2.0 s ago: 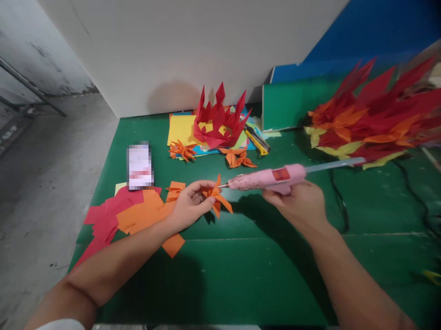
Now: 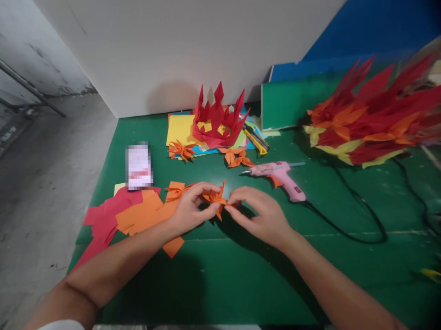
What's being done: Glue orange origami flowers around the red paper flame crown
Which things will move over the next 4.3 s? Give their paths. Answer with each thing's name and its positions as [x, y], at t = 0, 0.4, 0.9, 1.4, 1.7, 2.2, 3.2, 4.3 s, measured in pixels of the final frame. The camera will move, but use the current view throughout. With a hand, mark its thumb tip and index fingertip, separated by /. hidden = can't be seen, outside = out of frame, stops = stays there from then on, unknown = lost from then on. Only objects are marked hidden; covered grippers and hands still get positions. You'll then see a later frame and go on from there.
orange origami flower: [218, 199] [218, 202] [216, 201] [216, 204] [219, 206] [215, 204] [218, 206] [221, 211]
left hand: [220, 203]/[218, 191] [222, 208]/[223, 199] [220, 210]/[219, 193] [221, 213]/[222, 196] [225, 215]/[224, 198] [221, 207]/[219, 196] [224, 211]/[219, 196] [230, 219]/[223, 199]
right hand: [228, 206]/[231, 207] [230, 203]/[226, 200] [229, 203]/[226, 199] [230, 202]/[227, 203] [231, 201]/[230, 206] [229, 202]/[227, 202] [236, 196]/[235, 202] [236, 204]/[230, 209]

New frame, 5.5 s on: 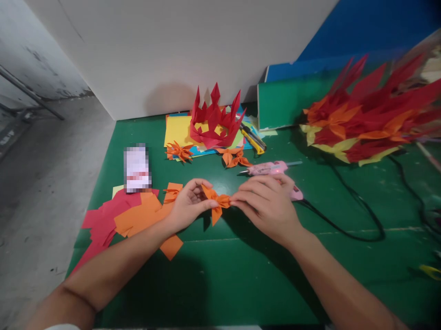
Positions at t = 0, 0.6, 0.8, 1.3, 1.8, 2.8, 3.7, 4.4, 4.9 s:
pink hot glue gun: [274, 170] [274, 170] [274, 170] [280, 173] [276, 170] [273, 167] [259, 176] [265, 175] [271, 172]
orange origami flower: [216, 202] [236, 166] [232, 158] stops
orange origami flower: [172, 192] [189, 191] [193, 190] [216, 186] [213, 191] stops
left hand: [220, 204]/[209, 189] [192, 186]/[200, 184] [188, 195]/[191, 188] [216, 196]/[213, 177] [219, 201]/[214, 188] [212, 194]/[209, 180] [215, 196]/[211, 183] stops
right hand: [233, 196]/[234, 201] [256, 184]/[250, 176] [276, 172]/[272, 162] [286, 180]/[288, 175] [287, 183]/[282, 177] [258, 182]/[277, 182] [252, 184]/[267, 190] [263, 183]/[276, 192] [267, 180]/[278, 188]

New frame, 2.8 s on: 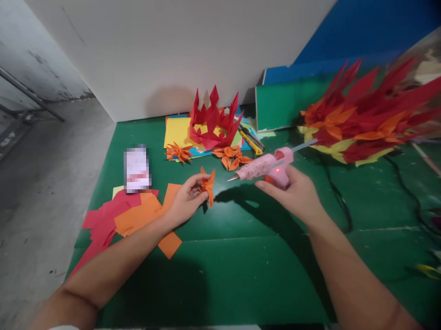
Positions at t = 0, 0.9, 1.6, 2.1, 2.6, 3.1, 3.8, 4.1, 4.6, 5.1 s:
pink hot glue gun: [269, 167] [256, 175] [261, 174] [266, 171] [258, 168] stops
orange origami flower: [208, 186] [210, 188] [210, 187] [210, 188] [207, 186] [208, 186] [214, 195] [215, 198] stops
left hand: [211, 194]/[208, 180] [213, 196]/[210, 183] [213, 196]/[209, 184] [213, 197]/[210, 184] [209, 194]/[205, 182] [211, 194]/[208, 182] [219, 203]/[216, 192] [220, 204]/[216, 196] [219, 206]/[215, 196] [220, 207]/[219, 192]
right hand: [255, 181]/[274, 182] [250, 184]/[264, 190] [260, 183]/[273, 191] [264, 179]/[275, 187] [259, 170]/[269, 178] [237, 192]/[251, 183] [225, 197]/[224, 201] [226, 197]/[223, 195] [224, 199]/[221, 198] [226, 198]/[225, 200]

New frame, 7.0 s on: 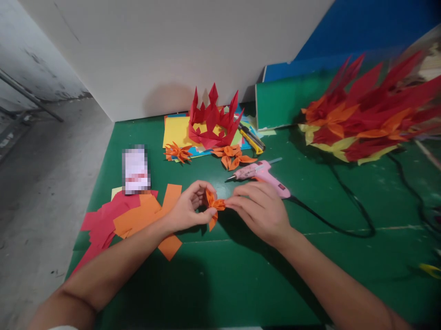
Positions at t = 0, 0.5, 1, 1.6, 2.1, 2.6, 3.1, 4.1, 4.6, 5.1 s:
pink hot glue gun: [261, 172] [261, 172] [261, 172] [261, 172] [261, 172] [261, 172] [261, 172] [269, 176] [272, 167] [272, 168]
orange origami flower: [214, 204] [214, 204] [215, 202] [215, 205] [215, 202] [215, 219] [244, 163] stops
orange origami flower: [179, 153] [179, 153] [179, 153] [179, 153] [179, 153] [179, 153] [184, 156] [202, 198] [205, 196] [201, 191]
left hand: [220, 213]/[213, 194] [220, 211]/[211, 193] [219, 210]/[210, 192] [222, 213]/[216, 196] [220, 209]/[213, 191] [189, 172]/[187, 158] [183, 173]/[181, 156] [186, 202]/[204, 183] [193, 203]/[202, 185] [199, 192]/[193, 191]
right hand: [231, 200]/[228, 203] [233, 197]/[228, 201] [232, 196]/[230, 196] [225, 203]/[224, 208] [229, 196]/[230, 202] [231, 207]/[227, 208] [277, 173]/[268, 168] [278, 188]/[270, 181] [276, 184]/[275, 170] [274, 185]/[276, 170]

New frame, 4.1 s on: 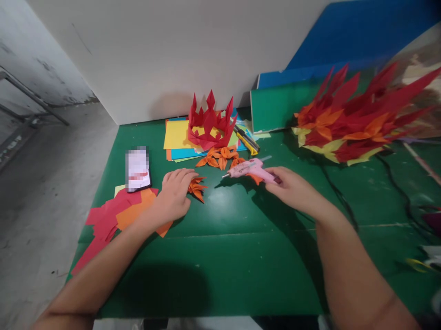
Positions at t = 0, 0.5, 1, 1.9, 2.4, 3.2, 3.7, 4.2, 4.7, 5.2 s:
pink hot glue gun: [254, 170] [254, 161] [253, 161] [252, 161] [258, 158] [247, 175] [245, 176] [248, 175] [251, 174] [246, 180]
orange origami flower: [196, 189] [199, 187] [196, 184] [197, 196] [198, 199] [199, 186] stops
left hand: [183, 195]/[199, 177] [189, 196]/[197, 180] [195, 186]/[190, 185] [190, 198]/[198, 192] [198, 203]/[203, 197] [202, 195]/[200, 183] stops
right hand: [266, 183]/[260, 177] [263, 179]/[262, 166] [261, 179]/[262, 166] [250, 174]/[256, 177] [250, 173]/[258, 174] [240, 183]/[255, 185] [242, 183]/[257, 193] [247, 182]/[261, 191] [252, 181]/[266, 191] [246, 184]/[261, 194]

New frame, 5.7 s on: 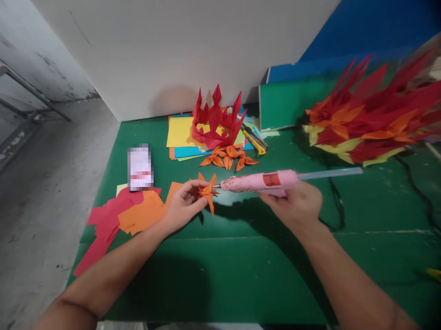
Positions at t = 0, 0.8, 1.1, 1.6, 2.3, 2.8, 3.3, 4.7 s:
pink hot glue gun: [265, 182] [259, 169] [262, 173] [263, 179] stops
orange origami flower: [208, 192] [206, 192] [208, 194] [212, 197] [213, 204] [213, 204] [216, 207] [217, 216]
left hand: [208, 198]/[207, 186] [206, 198]/[204, 188] [209, 201]/[206, 189] [216, 203]/[212, 191] [216, 211]/[218, 203] [220, 210]/[217, 201] [220, 210]/[215, 201] [219, 217]/[218, 213]
right hand: [260, 185]/[277, 195] [260, 173]/[277, 184] [258, 177]/[274, 186] [220, 213]/[230, 204] [224, 205]/[221, 202] [224, 203]/[223, 206] [224, 203]/[223, 204] [225, 208]/[225, 210]

